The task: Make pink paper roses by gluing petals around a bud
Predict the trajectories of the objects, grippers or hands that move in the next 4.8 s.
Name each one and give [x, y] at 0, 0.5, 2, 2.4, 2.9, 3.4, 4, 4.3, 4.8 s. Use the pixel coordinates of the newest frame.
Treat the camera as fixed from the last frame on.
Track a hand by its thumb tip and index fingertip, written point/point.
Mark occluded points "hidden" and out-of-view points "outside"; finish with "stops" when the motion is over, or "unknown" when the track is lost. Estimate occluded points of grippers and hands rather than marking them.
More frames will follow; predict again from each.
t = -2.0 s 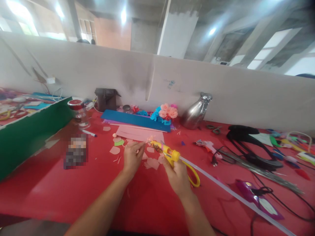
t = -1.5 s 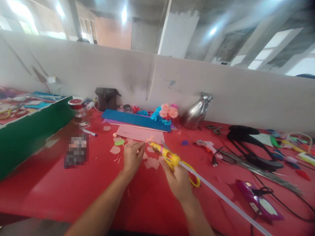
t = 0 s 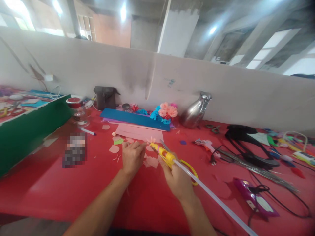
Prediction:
yellow hot glue gun: [165, 155] [166, 154] [195, 145] [194, 144] [181, 141] [178, 148] [186, 147] [169, 154] [165, 153]
pink paper rose: [151, 141] [150, 141] [148, 139] [144, 137] [146, 136] [148, 140] [148, 137] stops
right hand: [162, 159]/[162, 155] [164, 158]/[163, 154] [186, 146]/[184, 152] [187, 144]/[190, 149] [175, 144]/[175, 156] [174, 152]/[170, 156] [180, 149]/[174, 151] [164, 157]/[162, 154] [161, 157]/[159, 151]

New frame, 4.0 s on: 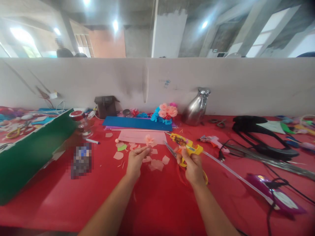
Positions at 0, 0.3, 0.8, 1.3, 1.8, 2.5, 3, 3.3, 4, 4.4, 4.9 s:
yellow hot glue gun: [188, 146] [171, 155] [168, 155] [168, 155] [169, 154] [168, 153] [168, 153] [167, 153] [176, 148] [196, 146] [198, 150]
pink paper rose: [149, 140] [147, 140] [147, 141] [147, 141] [148, 142] [149, 143] [149, 143] [148, 143] [148, 142] [138, 136] [138, 135]
left hand: [151, 149]/[150, 146] [151, 149]/[150, 148] [150, 149]/[149, 148] [150, 149]/[149, 148] [150, 150]/[150, 150] [150, 149]/[150, 149] [150, 150]/[150, 149] [150, 149]/[150, 149] [149, 148]/[149, 149] [139, 142]/[138, 141] [139, 143]/[138, 142]
right hand: [182, 149]/[176, 151] [167, 159]/[165, 156] [165, 159]/[162, 153] [165, 159]/[162, 152] [165, 158]/[163, 153] [165, 158]/[162, 153] [165, 158]/[162, 153] [165, 158]/[162, 152] [170, 151]/[171, 156] [194, 148]/[199, 152] [162, 163]/[161, 162]

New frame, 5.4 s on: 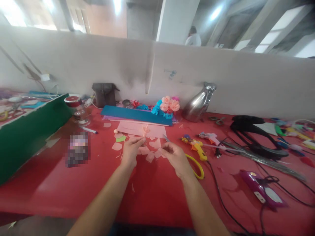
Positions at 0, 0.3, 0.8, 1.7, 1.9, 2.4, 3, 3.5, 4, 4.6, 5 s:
pink paper rose: [146, 131] [147, 132] [147, 130] [150, 134] [151, 134] [151, 136] [152, 138] [153, 139] [153, 140] [157, 139] [154, 139]
pink paper petal: [159, 153] [154, 143] [153, 142] [154, 140] [154, 140] [156, 139] [159, 141] [159, 142] [158, 146] hidden hidden
left hand: [146, 138]/[145, 138] [148, 138]/[147, 138] [148, 138]/[148, 137] [151, 141]/[151, 139] [152, 141]/[152, 138] [153, 142]/[153, 140] [151, 143]/[152, 145] [150, 144]/[151, 144] [147, 144]/[151, 145] [153, 143]/[153, 139] [153, 141]/[154, 140]
right hand: [159, 147]/[161, 149] [153, 141]/[154, 141] [156, 138]/[154, 139] [153, 138]/[151, 138] [153, 139]/[152, 138] [154, 141]/[153, 140] [153, 141]/[153, 143] [153, 142]/[153, 139] [153, 143]/[152, 141] [156, 140]/[154, 139] [151, 143]/[149, 141]

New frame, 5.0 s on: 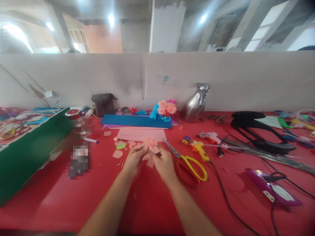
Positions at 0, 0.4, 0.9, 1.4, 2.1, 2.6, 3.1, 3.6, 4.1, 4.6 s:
left hand: [150, 146]/[152, 145] [151, 148]/[151, 147] [156, 149]/[158, 149] [154, 149]/[155, 151] [148, 150]/[146, 153] [147, 149]/[150, 149] [148, 150]/[151, 150] [151, 151]/[153, 148] stops
right hand: [149, 148]/[147, 146] [151, 148]/[150, 151] [152, 150]/[152, 151] [152, 152]/[152, 142] [158, 150]/[157, 152] [160, 146]/[159, 150] [160, 147]/[159, 152] [156, 152]/[158, 148] [154, 149]/[155, 151] [154, 148]/[154, 151]

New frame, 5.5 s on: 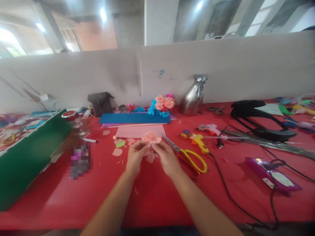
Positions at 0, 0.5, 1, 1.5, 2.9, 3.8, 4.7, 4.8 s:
left hand: [151, 145]/[149, 144] [150, 145]/[151, 144] [150, 144]/[150, 142] [150, 144]/[152, 143] [151, 145]/[151, 145] [151, 147]/[152, 145] [151, 148]/[151, 150] [151, 148]/[150, 149]
right hand: [152, 143]/[150, 144] [151, 145]/[149, 145] [150, 146]/[152, 146] [152, 144]/[152, 147] [150, 146]/[151, 151] [152, 144]/[152, 150] [151, 146]/[151, 153] [150, 146]/[150, 152]

